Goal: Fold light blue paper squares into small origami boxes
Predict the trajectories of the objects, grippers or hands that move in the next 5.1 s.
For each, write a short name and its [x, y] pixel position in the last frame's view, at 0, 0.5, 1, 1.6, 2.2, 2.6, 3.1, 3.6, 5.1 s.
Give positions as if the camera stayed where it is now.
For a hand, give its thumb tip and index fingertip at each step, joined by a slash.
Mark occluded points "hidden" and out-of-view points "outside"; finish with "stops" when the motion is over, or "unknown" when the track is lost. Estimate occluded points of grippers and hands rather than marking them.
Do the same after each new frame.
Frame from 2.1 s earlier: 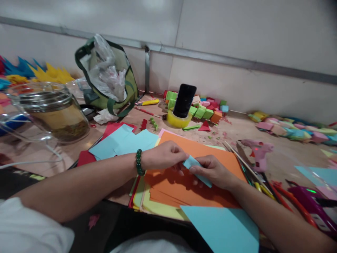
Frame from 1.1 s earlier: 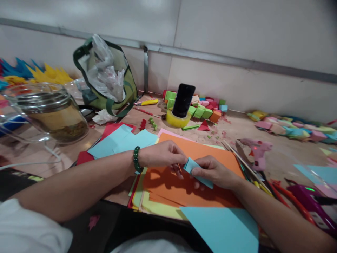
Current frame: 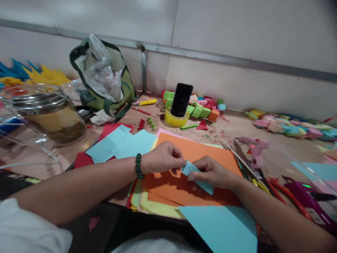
small folded light blue paper: [198, 177] [199, 178] [196, 154] [196, 159] [196, 157] [195, 159] [189, 162] [189, 165] [191, 167]
left hand: [186, 164]/[181, 170] [192, 168]/[179, 172] [192, 159]/[183, 161] [198, 164]/[196, 168] [201, 161]/[193, 165] [200, 164]/[193, 166] [203, 165]/[194, 171] [202, 166]/[197, 173] [203, 169]/[195, 174]
right hand: [188, 179]/[191, 183] [187, 175]/[189, 181] [200, 151]/[197, 145] [212, 154]/[204, 149] [215, 148]/[207, 158] [210, 149]/[205, 157] [203, 151]/[206, 165] [201, 160]/[201, 167] [209, 150]/[207, 169]

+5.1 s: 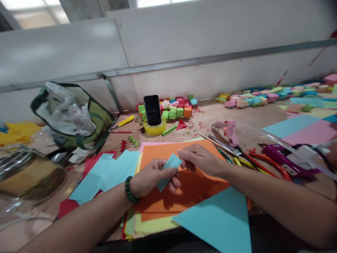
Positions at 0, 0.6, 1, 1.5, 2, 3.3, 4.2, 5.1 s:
small folded light blue paper: [169, 171] [171, 179] [171, 160] [170, 162] [172, 162] [171, 162] [172, 162] [174, 163]
large light blue paper triangle: [220, 219] [220, 219] [220, 219] [220, 219] [220, 219] hidden hidden [177, 142]
left hand: [179, 170]/[178, 176] [182, 173]/[180, 179] [169, 159]/[164, 165] [162, 164]/[166, 156] [160, 164]/[162, 166] [160, 166]/[160, 170] [164, 168]/[165, 171] [162, 173]/[168, 170]
right hand: [177, 150]/[185, 168] [171, 162]/[187, 168] [175, 150]/[189, 155] [176, 153]/[185, 158] [175, 155]/[181, 155] [242, 228]/[220, 223] unknown

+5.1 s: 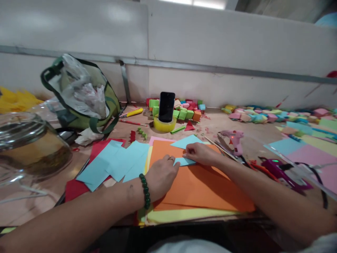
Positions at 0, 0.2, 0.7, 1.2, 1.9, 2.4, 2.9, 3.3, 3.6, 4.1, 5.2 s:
left hand: [173, 169]/[177, 168] [174, 171]/[177, 169] [175, 176]/[176, 174] [176, 179]/[183, 170] [174, 183]/[179, 166] [174, 184]/[177, 170] [174, 184]/[177, 169] [174, 173]/[174, 168] [176, 173]/[175, 170] [175, 177]/[171, 174] [172, 170]/[170, 173]
right hand: [184, 155]/[189, 157] [187, 155]/[191, 158] [184, 159]/[190, 161] [196, 149]/[200, 152] [188, 158]/[198, 162] [184, 159]/[194, 162] [186, 164]/[198, 166] [198, 164]/[207, 167] [192, 168]/[198, 167] [190, 171]/[197, 171] [194, 170]/[198, 173]

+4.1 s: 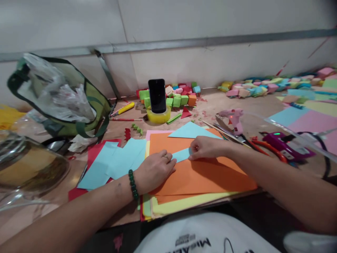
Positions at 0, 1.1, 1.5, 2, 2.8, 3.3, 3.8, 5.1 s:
left hand: [175, 168]/[172, 165] [172, 162]/[171, 165] [171, 158]/[176, 157] [173, 172]/[175, 169] [166, 181]/[171, 180] [171, 167]/[166, 164] [166, 157]/[169, 155] [167, 160]/[166, 155]
right hand: [190, 159]/[198, 158] [194, 158]/[199, 160] [189, 152]/[200, 157] [190, 154]/[199, 159] [189, 158]/[203, 162] [194, 153]/[191, 144] [191, 148]/[190, 143] [186, 166]/[177, 152]

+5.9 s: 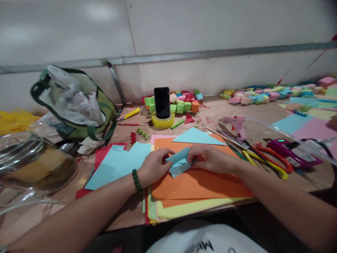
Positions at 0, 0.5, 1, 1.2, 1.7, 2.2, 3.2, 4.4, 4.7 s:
small folded light blue paper: [180, 161] [187, 166] [185, 165] [185, 165] [182, 167] [166, 145] [176, 143] [170, 136] [170, 136]
left hand: [170, 162]/[174, 156] [186, 190]/[180, 174] [179, 176]/[172, 179] [182, 173]/[173, 178] [180, 170]/[179, 150] [168, 146]/[166, 152] [161, 145]/[160, 128] [167, 141]/[164, 146] [166, 140]/[155, 129]
right hand: [195, 164]/[191, 165] [191, 155]/[199, 162] [188, 157]/[199, 160] [194, 150]/[207, 160] [193, 162]/[189, 158] [191, 135]/[180, 121] [187, 147]/[185, 147] [175, 139]/[176, 141] [175, 139]/[179, 128]

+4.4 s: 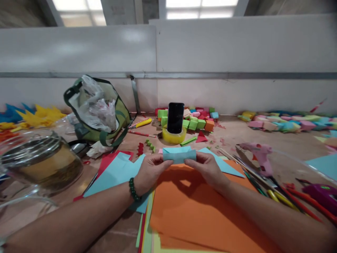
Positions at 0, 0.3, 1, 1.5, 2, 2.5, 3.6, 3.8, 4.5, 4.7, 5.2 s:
small folded light blue paper: [179, 155] [179, 156] [179, 158] [177, 159] [179, 160] [180, 162] [179, 164] [178, 164] [180, 172] stops
left hand: [175, 162]/[171, 165] [174, 160]/[164, 144] [176, 160]/[173, 165] [176, 161]/[171, 164] [176, 161]/[172, 163] [174, 162]/[172, 164] [174, 161]/[171, 169] [174, 162]/[170, 168] [177, 168]/[174, 171] [178, 167]/[176, 168] [178, 166]/[178, 171]
right hand: [185, 161]/[185, 162] [185, 161]/[190, 148] [185, 158]/[186, 160] [183, 160]/[182, 161] [183, 163]/[185, 159] [185, 165]/[184, 158] [191, 171]/[182, 169] [191, 170]/[182, 170] [181, 169]/[180, 166] [181, 169]/[180, 171] [183, 171]/[182, 172]

